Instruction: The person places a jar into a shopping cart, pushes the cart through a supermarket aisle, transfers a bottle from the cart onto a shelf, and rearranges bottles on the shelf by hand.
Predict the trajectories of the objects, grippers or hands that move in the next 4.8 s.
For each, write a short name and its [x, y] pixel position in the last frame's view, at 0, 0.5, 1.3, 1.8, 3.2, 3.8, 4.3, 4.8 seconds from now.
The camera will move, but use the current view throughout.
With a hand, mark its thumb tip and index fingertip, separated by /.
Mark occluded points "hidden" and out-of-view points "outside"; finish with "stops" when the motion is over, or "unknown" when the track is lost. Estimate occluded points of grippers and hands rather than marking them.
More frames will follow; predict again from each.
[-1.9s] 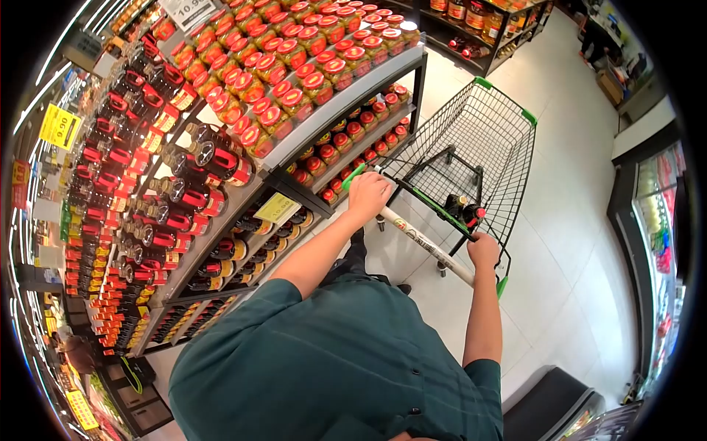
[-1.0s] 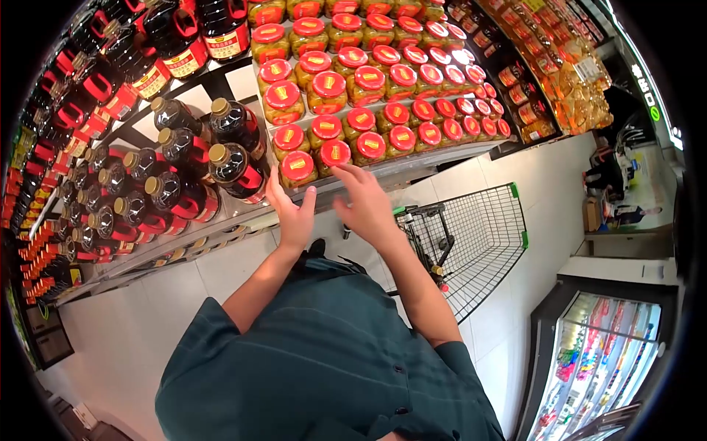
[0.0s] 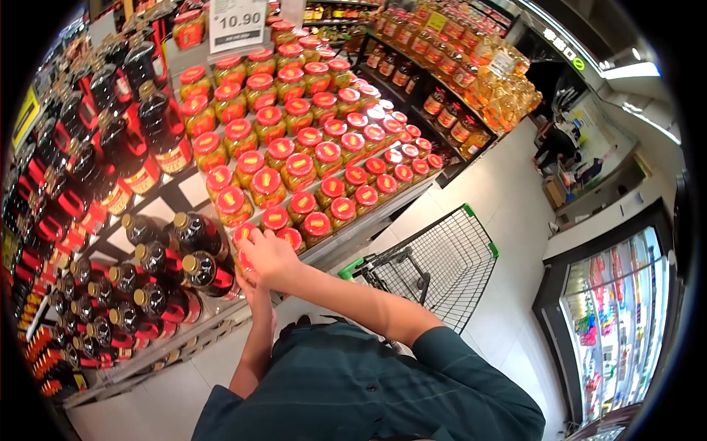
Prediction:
wire shopping cart with green trim: [425, 270] [425, 270] [425, 270] [423, 283] [426, 277] [433, 278] [431, 270] [442, 257]
glass jar of pickles with red lid: [250, 262] [293, 258] [449, 289] [423, 283] [413, 287] [413, 287] [409, 285] [424, 274]
dark sauce bottle with yellow cap and label: [413, 305] [413, 305] [413, 305] [413, 305] [413, 305] [419, 299] [418, 297] [431, 285]
large dark bottle with red cap: hidden [417, 319] [417, 319] [417, 319] hidden [429, 313] [428, 311] [442, 296]
left hand: [261, 271]/[239, 263] [299, 275]/[275, 256] [418, 305]/[424, 280] [409, 309]/[406, 301] [411, 306]/[407, 301] [414, 307]/[402, 303] [404, 300]/[391, 280] [419, 290]/[404, 275]
right hand: [250, 272]/[244, 244] [301, 278]/[306, 241] [444, 294]/[459, 287] [421, 284]/[429, 280] [423, 297]/[422, 297] [425, 347]/[440, 338] [434, 342]/[431, 336] [453, 324]/[451, 318]

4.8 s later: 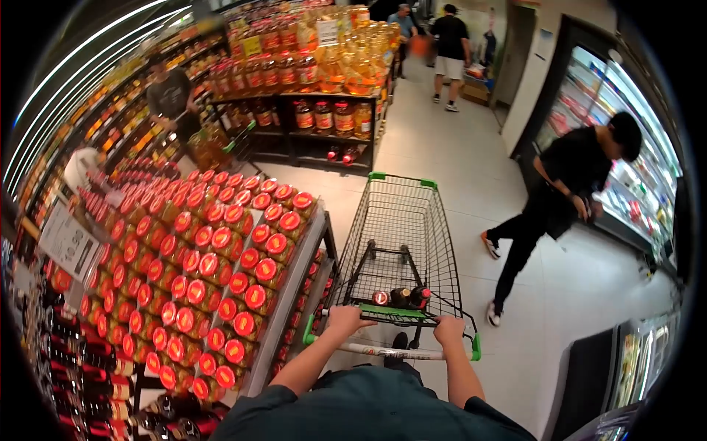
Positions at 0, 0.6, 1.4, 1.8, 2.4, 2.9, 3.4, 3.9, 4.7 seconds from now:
wire shopping cart with green trim: [395, 259] [405, 258] [400, 329] [414, 369] [407, 431] outside outside outside outside
glass jar of pickles with red lid: [381, 298] [391, 296] [388, 357] [391, 388] [391, 425] [392, 435] outside outside outside
dark sauce bottle with yellow cap and label: [400, 297] [410, 293] [407, 353] [412, 386] [410, 422] [411, 430] outside outside outside
large dark bottle with red cap: [420, 297] [429, 293] [428, 354] [433, 388] [429, 424] [429, 430] [440, 440] outside outside
left hand: [376, 327]/[354, 322] [387, 327]/[364, 316] [385, 391]/[359, 384] [379, 427]/[354, 417] outside outside outside outside outside
right hand: [440, 325]/[435, 320] [446, 326]/[441, 319] [446, 385]/[443, 378] [442, 422]/[441, 411] outside outside outside outside outside

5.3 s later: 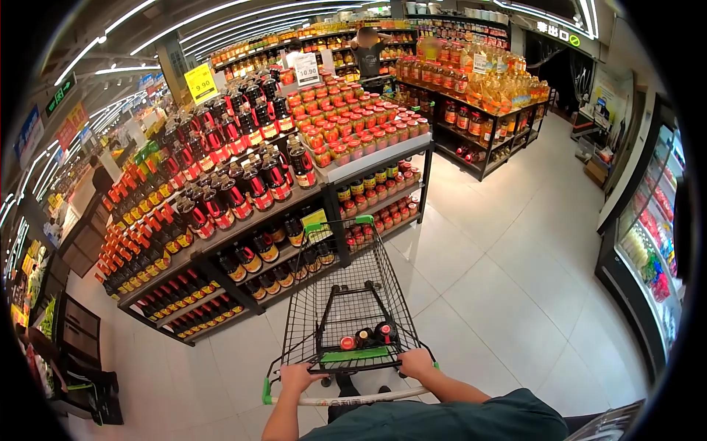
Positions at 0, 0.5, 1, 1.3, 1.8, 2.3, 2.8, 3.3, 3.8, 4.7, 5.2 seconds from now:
wire shopping cart with green trim: [348, 306] [324, 323] [295, 337] [279, 345] [259, 352] [236, 352] [209, 353] [194, 357] [174, 354] [150, 346] [136, 351]
glass jar of pickles with red lid: [347, 344] [336, 360] [318, 370] [306, 376] [287, 377] [265, 375] [236, 377] [218, 376] [200, 367] [172, 354] [157, 360]
dark sauce bottle with yellow cap and label: [363, 337] [352, 350] [329, 357] [315, 361] [290, 362] [268, 360] [239, 363] [218, 360] [200, 353] [171, 343] [156, 349]
large dark bottle with red cap: [383, 333] [369, 340] [344, 344] [327, 346] [298, 345] [273, 343] [243, 346] [222, 345] [201, 338] [171, 329] [157, 336]
left hand: [330, 378]/[311, 372] [327, 397]/[308, 393] [320, 405]/[304, 406] [314, 409]/[299, 412] [301, 407]/[291, 414] [285, 404]/[280, 413] [258, 403]/[253, 413] [237, 395]/[235, 409] [217, 379]/[217, 394] [184, 373]/[183, 379] [165, 378]/[166, 388]
right hand: [403, 366]/[401, 363] [397, 367]/[394, 364] [378, 360]/[374, 357] [364, 356]/[360, 354] [336, 347]/[333, 346] [309, 341]/[307, 342] [278, 345]/[277, 344] [251, 337]/[252, 338] [228, 325]/[228, 326] [190, 319]/[191, 320] [173, 331]/[174, 333]

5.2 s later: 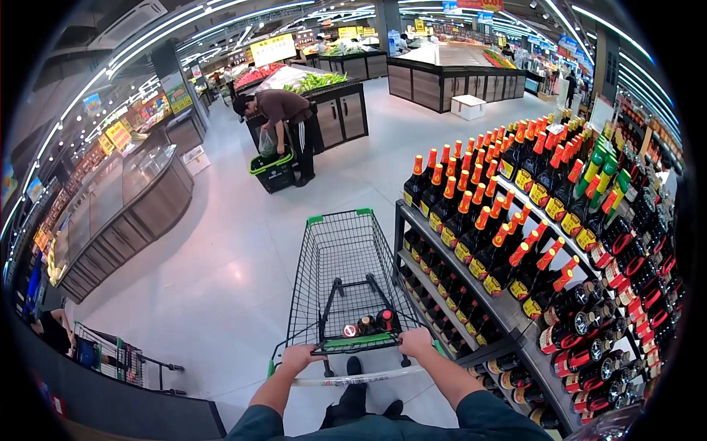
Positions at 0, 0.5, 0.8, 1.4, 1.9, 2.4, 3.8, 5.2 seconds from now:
wire shopping cart with green trim: [348, 289] [329, 261] [322, 249] [321, 222] [329, 200] [335, 189] [327, 153] [358, 128]
glass jar of pickles with red lid: [350, 331] [324, 298] [315, 284] [313, 255] [321, 228] [326, 212] [312, 171] [345, 140]
dark sauce bottle with yellow cap and label: [367, 325] [340, 294] [331, 281] [327, 253] [334, 227] [339, 211] [320, 171] [353, 141]
large dark bottle with red cap: [386, 321] [358, 292] [347, 279] [342, 251] [349, 226] [353, 210] [329, 171] [360, 142]
left hand: [328, 359]/[315, 353] [305, 323]/[292, 316] [298, 304]/[287, 300] [297, 271]/[289, 264] [302, 243]/[291, 235] [308, 224]/[301, 215] [296, 179]/[292, 179] [328, 145]/[325, 145]
right hand: [403, 347]/[401, 343] [378, 321]/[378, 318] [368, 306]/[368, 304] [360, 275]/[360, 274] [359, 249]/[360, 248] [362, 231]/[363, 230] [329, 182]/[335, 192] [360, 152]/[362, 159]

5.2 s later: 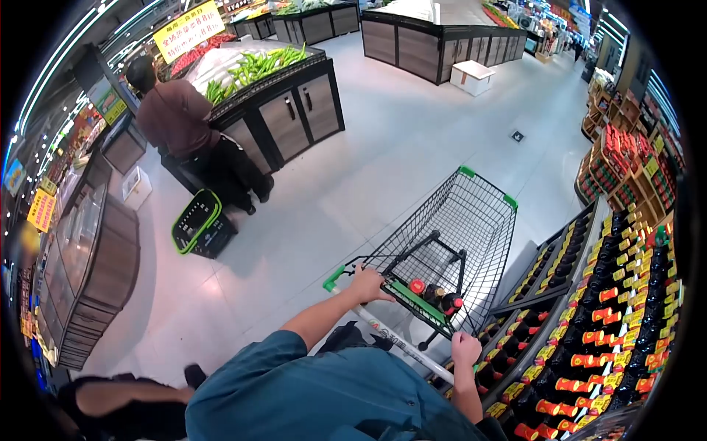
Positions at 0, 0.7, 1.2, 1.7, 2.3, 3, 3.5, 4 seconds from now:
wire shopping cart with green trim: [436, 256] [474, 233] [506, 220] [517, 216] [529, 201] [546, 187] [551, 176] [553, 160]
glass jar of pickles with red lid: [416, 287] [450, 258] [479, 238] [492, 230] [509, 212] [532, 194] [539, 181] [541, 162]
dark sauce bottle with yellow cap and label: [434, 294] [465, 267] [491, 248] [502, 239] [518, 221] [540, 201] [546, 188] [547, 169]
large dark bottle with red cap: [451, 304] [479, 278] [503, 260] [512, 250] [528, 232] [548, 210] [553, 195] [555, 176]
left hand: [387, 306]/[374, 291] [425, 271]/[408, 256] [447, 238]/[437, 224] [460, 222]/[451, 211] [480, 206]/[471, 196] [506, 181]/[498, 175] [515, 169]/[507, 163] [522, 156]/[515, 149]
right hand: [457, 335]/[457, 340] [483, 308]/[481, 314] [497, 283]/[494, 292] [507, 265]/[504, 274] [526, 243]/[523, 254] [546, 213]/[543, 225] [552, 199]/[549, 210] [556, 188]/[554, 196]

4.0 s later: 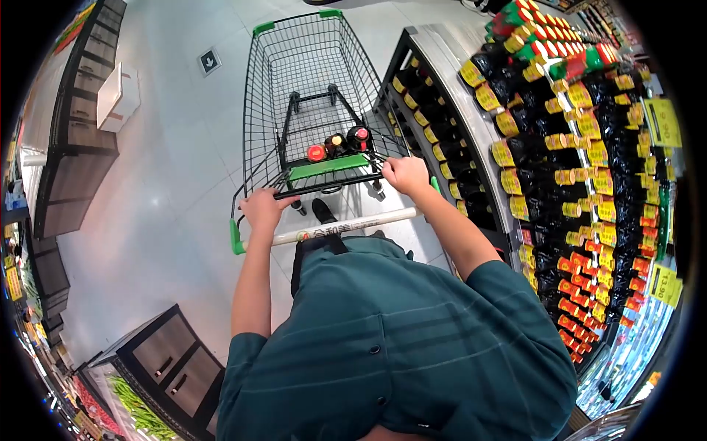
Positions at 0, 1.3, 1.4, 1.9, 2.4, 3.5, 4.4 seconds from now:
wire shopping cart with green trim: [320, 116] [316, 31] [321, 26] [331, 16] [327, 14] [300, 8] [296, 6]
glass jar of pickles with red lid: [316, 153] [307, 56] [312, 50] [325, 35] [317, 27] [284, 17] [275, 19]
dark sauce bottle with yellow cap and label: [336, 147] [324, 54] [328, 49] [341, 35] [333, 27] [324, 48] [329, 40]
large dark bottle with red cap: [358, 139] [345, 52] [349, 48] [359, 36] [350, 28] [309, 13] hidden
left hand: [297, 199]/[275, 196] [271, 89]/[256, 85] [272, 82]/[258, 78] [272, 60]/[262, 55] [271, 54]/[261, 48] [268, 45]/[258, 40] [273, 41]/[261, 40]
right hand: [385, 164]/[391, 170] [356, 75]/[363, 85] [355, 68]/[362, 78] [351, 48]/[357, 60] [343, 49]/[352, 53] [330, 42]/[334, 44] [342, 33]/[345, 34]

